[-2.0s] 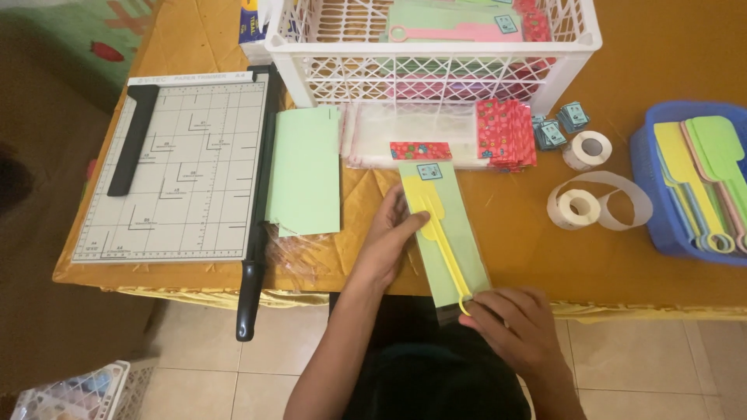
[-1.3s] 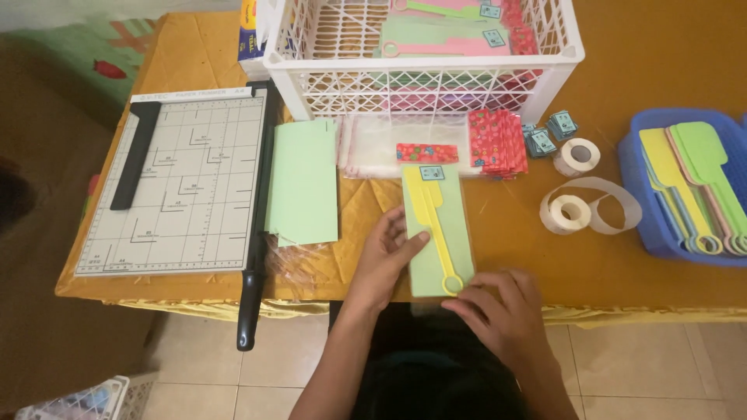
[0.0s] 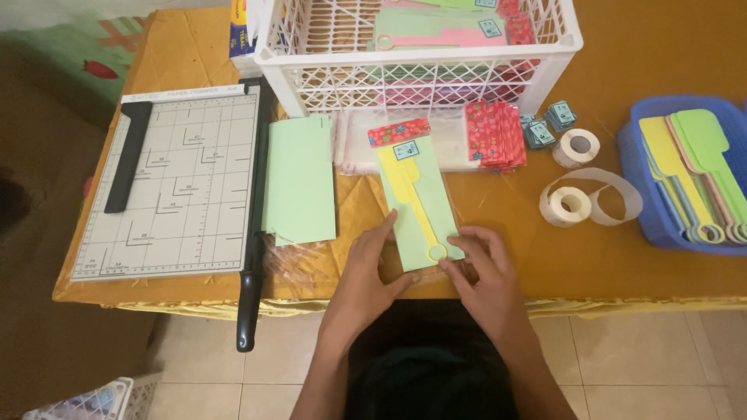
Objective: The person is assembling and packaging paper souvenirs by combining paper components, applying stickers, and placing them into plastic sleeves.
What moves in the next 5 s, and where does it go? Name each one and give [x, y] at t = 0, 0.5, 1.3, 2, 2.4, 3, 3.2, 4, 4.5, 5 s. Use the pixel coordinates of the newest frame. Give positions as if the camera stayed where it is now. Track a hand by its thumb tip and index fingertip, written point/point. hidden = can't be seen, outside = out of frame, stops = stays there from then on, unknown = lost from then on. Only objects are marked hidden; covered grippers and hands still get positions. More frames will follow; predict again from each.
plastic sleeve with green card and yellow paper cutout: [416, 196] [413, 193] [410, 194] [416, 184] [437, 182] [479, 190] [487, 199] [455, 179] [444, 220] [444, 226]
left hand: [419, 280]/[391, 216] [420, 266]/[409, 231] [441, 272]/[441, 252] [434, 257]/[418, 231] [440, 249]/[440, 228] [479, 177]/[487, 151] [497, 173]/[498, 138] [433, 153]/[428, 163] [423, 217]/[416, 213] [424, 195]/[422, 194]
right hand: [440, 261]/[448, 240] [464, 256]/[472, 239] [462, 262]/[459, 246] [461, 242]/[468, 220] [490, 219]/[502, 205] [564, 190]/[562, 182] [568, 178]/[561, 195] [538, 149]/[513, 134] [479, 166]/[469, 166] [463, 164]/[461, 167]

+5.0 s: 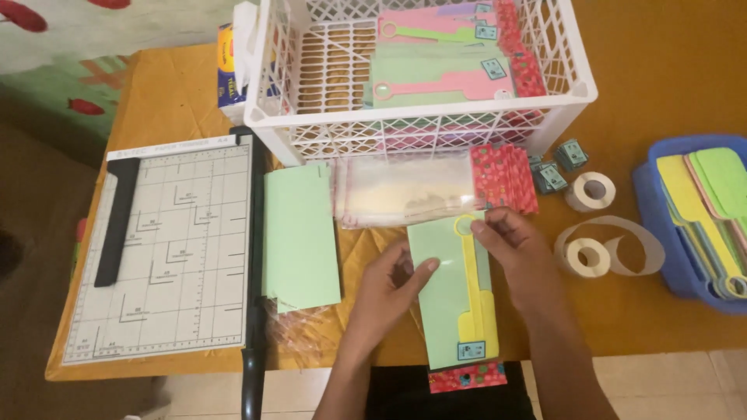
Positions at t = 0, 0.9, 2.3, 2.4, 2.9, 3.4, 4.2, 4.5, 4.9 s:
plastic sleeve with green card and yellow paper cutout: [455, 296] [454, 311] [463, 300] [465, 299] [469, 297] [474, 298] [468, 306] stops
thin clear adhesive backing strip: hidden hidden hidden hidden hidden [483, 212] [421, 221] [417, 221] [407, 222]
left hand: [433, 261]/[429, 256] [436, 254]/[405, 207] [477, 223]/[483, 217] [477, 223]/[481, 220] [481, 209]/[470, 222] [471, 207]/[470, 211] [393, 228]/[396, 225] [388, 228]/[391, 225] [374, 228]/[377, 226]
right hand: [473, 229]/[470, 230] [474, 238]/[469, 237] [490, 240]/[483, 233] [491, 239]/[483, 231] [487, 237]/[479, 228] [488, 235]/[483, 228] [499, 231]/[493, 230] stops

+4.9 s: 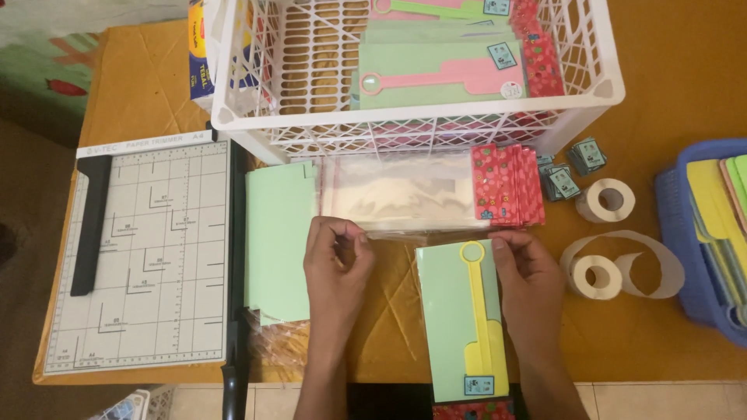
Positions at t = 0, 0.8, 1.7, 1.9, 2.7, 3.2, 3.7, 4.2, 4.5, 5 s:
plastic sleeve with green card and yellow paper cutout: [463, 327] [466, 327] [465, 326] [463, 326] [466, 330] [464, 330] [454, 345] [454, 346] stops
thin clear adhesive backing strip: [397, 236] [386, 238] [332, 335] [327, 329] [301, 342] hidden hidden hidden hidden hidden
left hand: [361, 242]/[363, 241] [344, 242]/[343, 245] [309, 327]/[315, 332] [310, 332]/[312, 332] [290, 344]/[297, 349] [393, 333]/[388, 322] [415, 271]/[385, 224] [417, 272]/[393, 232] [417, 267]/[398, 234] [415, 272]/[406, 255]
right hand: [498, 244]/[490, 244] [500, 236]/[495, 233] [493, 244]/[487, 237] [485, 252]/[485, 232] [486, 261]/[502, 231] [484, 281]/[497, 255] [467, 269]/[484, 241] [462, 256]/[473, 234] [461, 257]/[472, 236] [462, 255]/[466, 240]

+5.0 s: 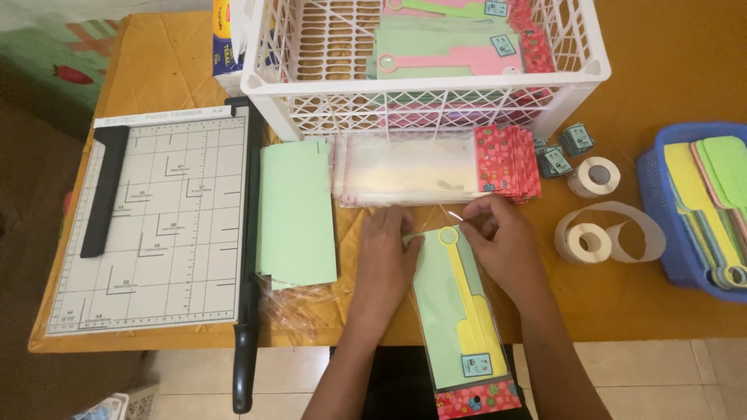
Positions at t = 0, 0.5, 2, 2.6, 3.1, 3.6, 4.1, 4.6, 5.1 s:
plastic sleeve with green card and yellow paper cutout: [458, 317] [458, 316] [448, 317] [445, 322] [444, 320] [443, 321] [447, 317] [446, 303] [440, 277]
left hand: [419, 244]/[411, 228] [416, 242]/[417, 230] [407, 272]/[427, 235] [413, 275]/[431, 240] [412, 280]/[426, 243] [418, 271]/[419, 240] [419, 278]/[405, 270] [430, 298]/[405, 254] [422, 278]/[406, 247]
right hand: [464, 226]/[467, 213] [459, 226]/[457, 219] [499, 262]/[473, 238] [465, 280]/[455, 243] [502, 274]/[466, 243] [497, 271]/[469, 240] [468, 306]/[486, 272] [470, 297]/[486, 253] [475, 290]/[467, 273]

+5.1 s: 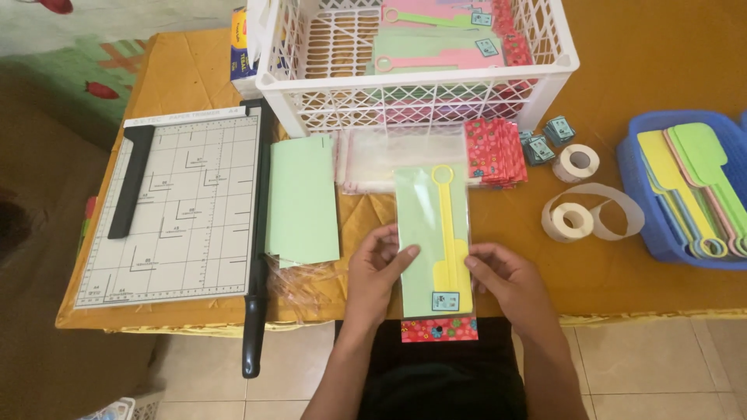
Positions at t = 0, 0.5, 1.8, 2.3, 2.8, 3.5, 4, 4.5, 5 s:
plastic sleeve with green card and yellow paper cutout: [435, 252] [441, 250] [435, 237] [452, 242] [464, 239] [451, 243] [459, 244] [463, 230] [462, 217]
left hand: [419, 250]/[403, 225] [421, 268]/[418, 244] [408, 256]/[388, 292] [427, 267]/[424, 247] [402, 308]/[381, 274] [341, 300]/[319, 272] [349, 278]/[358, 246] [370, 254]/[374, 239] [379, 227]/[382, 228]
right hand: [468, 264]/[462, 250] [476, 261]/[470, 254] [512, 260]/[503, 239] [493, 263]/[495, 237] [505, 262]/[510, 236] [492, 266]/[496, 237] [505, 263]/[506, 238] [508, 249]/[510, 226] [506, 233]/[506, 212]

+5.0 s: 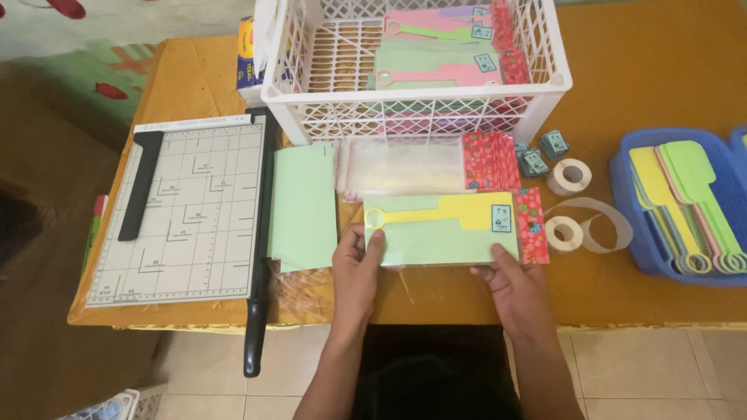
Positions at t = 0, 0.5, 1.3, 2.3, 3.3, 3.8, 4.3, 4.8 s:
plastic sleeve with green card and yellow paper cutout: [454, 228] [467, 199] [470, 165] [464, 153] [443, 206] [446, 185] stops
left hand: [375, 234]/[378, 236] [389, 202]/[392, 211] [383, 174]/[391, 185] [378, 160]/[385, 167] [409, 184]/[378, 148] [417, 178]/[409, 146] [473, 204]/[482, 191] [503, 250]/[544, 222]
right hand: [495, 244]/[496, 224] [506, 222]/[513, 197] [512, 195]/[519, 170] [529, 181]/[516, 166] [487, 252]/[483, 237] [492, 262]/[489, 245] [551, 262]/[547, 248] [569, 267]/[562, 248]

